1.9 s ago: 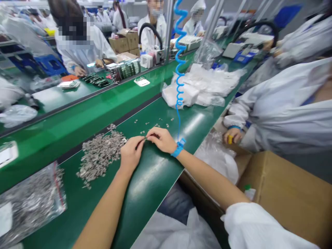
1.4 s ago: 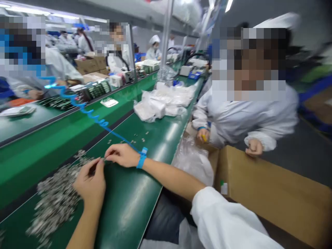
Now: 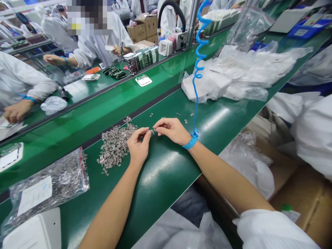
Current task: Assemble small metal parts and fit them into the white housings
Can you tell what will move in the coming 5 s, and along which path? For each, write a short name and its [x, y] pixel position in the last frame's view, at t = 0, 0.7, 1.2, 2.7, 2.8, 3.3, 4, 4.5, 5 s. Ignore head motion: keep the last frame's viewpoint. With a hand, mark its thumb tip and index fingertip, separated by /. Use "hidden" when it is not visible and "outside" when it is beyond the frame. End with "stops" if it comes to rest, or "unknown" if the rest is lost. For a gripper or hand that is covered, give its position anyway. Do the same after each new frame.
left hand: [150, 132]/[148, 129] [151, 132]/[149, 131] [149, 132]/[148, 131] [152, 135]/[155, 132] [154, 136]/[154, 129] [162, 142]/[162, 142] [153, 138]/[156, 138] [154, 140]/[156, 139] [151, 135]/[154, 133]
right hand: [155, 130]/[154, 129] [156, 129]/[155, 130] [153, 133]/[155, 124] [158, 132]/[158, 133] [156, 131]/[158, 131] [174, 114]/[172, 116] [156, 134]/[149, 133] [159, 138]/[150, 134] [153, 133]/[152, 130]

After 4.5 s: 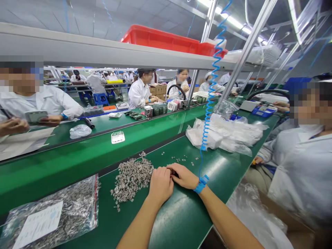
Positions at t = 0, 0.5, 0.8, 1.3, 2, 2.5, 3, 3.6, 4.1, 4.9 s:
small metal part: hidden [169, 168] [170, 168] [168, 170] [170, 167] [169, 170] [169, 167] [169, 166] [185, 157] hidden
left hand: [169, 177]/[170, 176] [168, 171]/[170, 169] [168, 171]/[170, 172] [168, 171]/[169, 173] [169, 169]/[170, 174] [169, 167]/[169, 171] [168, 167]/[169, 170] [171, 166]/[168, 173] [173, 184]/[174, 189] [169, 189]/[167, 190]
right hand: [173, 175]/[165, 170] [171, 168]/[170, 166] [172, 171]/[172, 167] [171, 170]/[169, 171] [173, 167]/[172, 170] [172, 166]/[172, 166] [171, 168]/[168, 169] [172, 170]/[169, 174] [188, 159]/[185, 157] [182, 164]/[177, 163]

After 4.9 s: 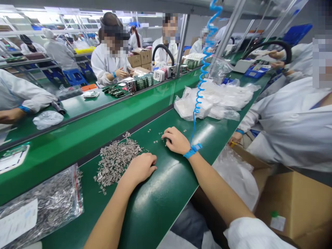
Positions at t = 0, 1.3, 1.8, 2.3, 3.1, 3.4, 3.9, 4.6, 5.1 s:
left hand: [154, 166]/[152, 168] [165, 155]/[162, 144] [166, 157]/[165, 143] [166, 157]/[166, 144] [166, 157]/[166, 146] [164, 156]/[161, 143] stops
right hand: [167, 139]/[162, 139] [185, 124]/[185, 120] [172, 132]/[170, 131] [174, 132]/[172, 133] [177, 131]/[174, 132] [176, 130]/[174, 130] [173, 131]/[169, 132] [175, 131]/[172, 132] [172, 133]/[168, 134]

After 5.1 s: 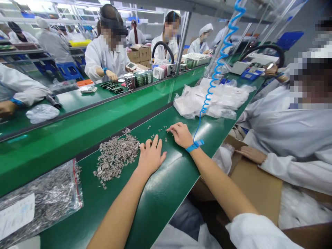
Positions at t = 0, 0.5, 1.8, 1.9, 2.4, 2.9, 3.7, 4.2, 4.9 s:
left hand: [164, 152]/[162, 140] [164, 153]/[162, 140] [159, 147]/[162, 146] [160, 147]/[161, 146] [160, 148]/[162, 149] [160, 148]/[160, 148] [158, 147]/[158, 149] [162, 137]/[162, 140] [167, 142]/[167, 142]
right hand: [172, 130]/[168, 131] [182, 122]/[180, 123] [181, 123]/[179, 123] [180, 122]/[178, 123] [181, 123]/[177, 124] [181, 125]/[177, 127] [184, 123]/[181, 124] [177, 132]/[175, 134] [181, 127]/[177, 129]

